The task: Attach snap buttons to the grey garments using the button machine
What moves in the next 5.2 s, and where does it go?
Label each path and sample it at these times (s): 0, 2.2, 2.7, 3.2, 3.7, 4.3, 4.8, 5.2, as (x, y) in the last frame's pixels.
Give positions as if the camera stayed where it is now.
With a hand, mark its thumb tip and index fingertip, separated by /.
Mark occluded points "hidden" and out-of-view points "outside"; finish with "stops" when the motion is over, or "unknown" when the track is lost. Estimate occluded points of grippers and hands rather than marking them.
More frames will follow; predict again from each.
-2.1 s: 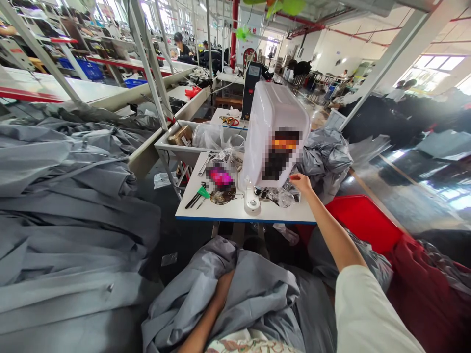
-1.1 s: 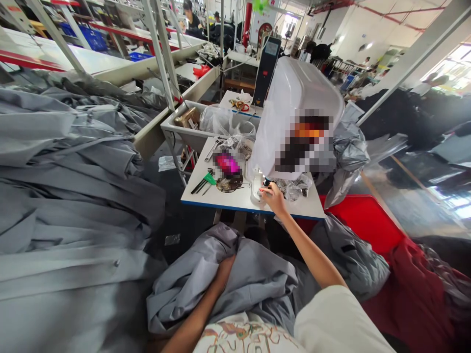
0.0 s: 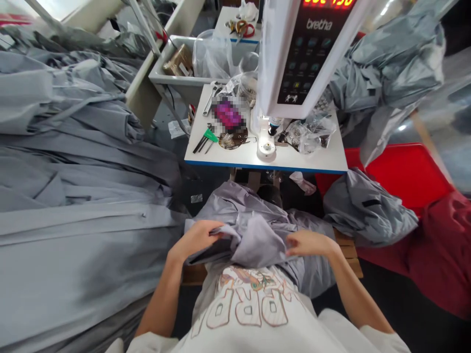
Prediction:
grey garment: (254, 235) (268, 252) (251, 242) (263, 210) (272, 195) (274, 200) (272, 203) (274, 209)
left hand: (221, 232)/(227, 231) (212, 143)/(218, 143) (230, 164)/(227, 172) (250, 160)/(253, 165) (263, 143)/(257, 155) (260, 143)/(256, 151) (261, 145)/(270, 144) (263, 145)/(268, 144)
right hand: (283, 247)/(280, 241) (363, 263)/(348, 244) (250, 195)/(252, 169) (284, 165)/(274, 159) (282, 137)/(280, 148) (280, 140)/(277, 146) (277, 143)/(276, 148) (279, 149)/(278, 150)

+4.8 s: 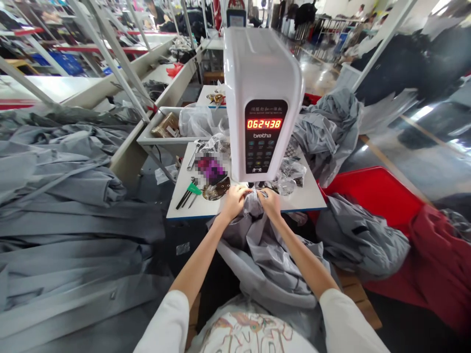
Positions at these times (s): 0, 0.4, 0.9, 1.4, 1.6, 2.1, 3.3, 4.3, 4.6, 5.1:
grey garment: (261, 255) (264, 262) (271, 261) (273, 261) (273, 262) (271, 262) (265, 265) stops
right hand: (257, 191)/(257, 194) (261, 196)/(260, 195) (303, 167)/(298, 165) (286, 192)/(282, 193) (287, 190)/(283, 191) (287, 190)/(285, 191) (252, 193)/(249, 193) stops

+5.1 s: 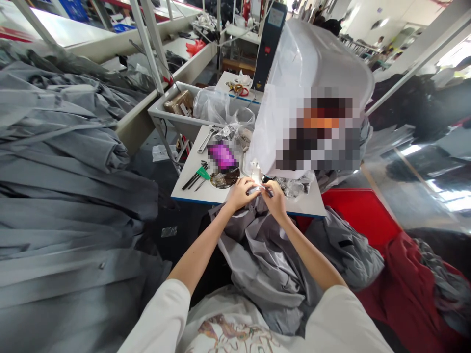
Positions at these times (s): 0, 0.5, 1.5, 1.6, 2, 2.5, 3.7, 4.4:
right hand: (263, 188)/(261, 188) (280, 179)/(277, 179) (287, 178)/(285, 178) (289, 178)/(286, 178) (265, 188)/(260, 188) (263, 196)/(255, 189) (266, 186)/(266, 191) (266, 186)/(266, 191)

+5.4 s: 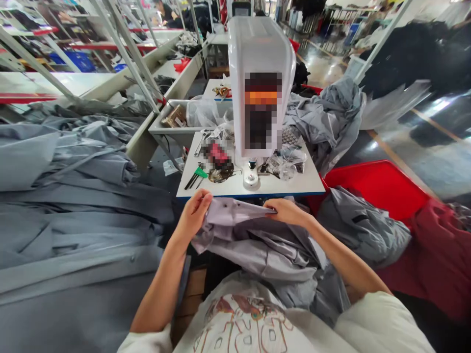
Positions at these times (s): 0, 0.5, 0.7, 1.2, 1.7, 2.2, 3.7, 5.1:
grey garment: (258, 245) (242, 265) (265, 277) (259, 276) (258, 291) (252, 256) (255, 245) (242, 242)
right hand: (269, 214)/(265, 211) (315, 234)/(306, 226) (346, 262)/(324, 247) (285, 265)/(269, 254) (322, 271)/(312, 270) (300, 236)/(298, 231) (293, 158)/(290, 159) (243, 204)/(240, 208)

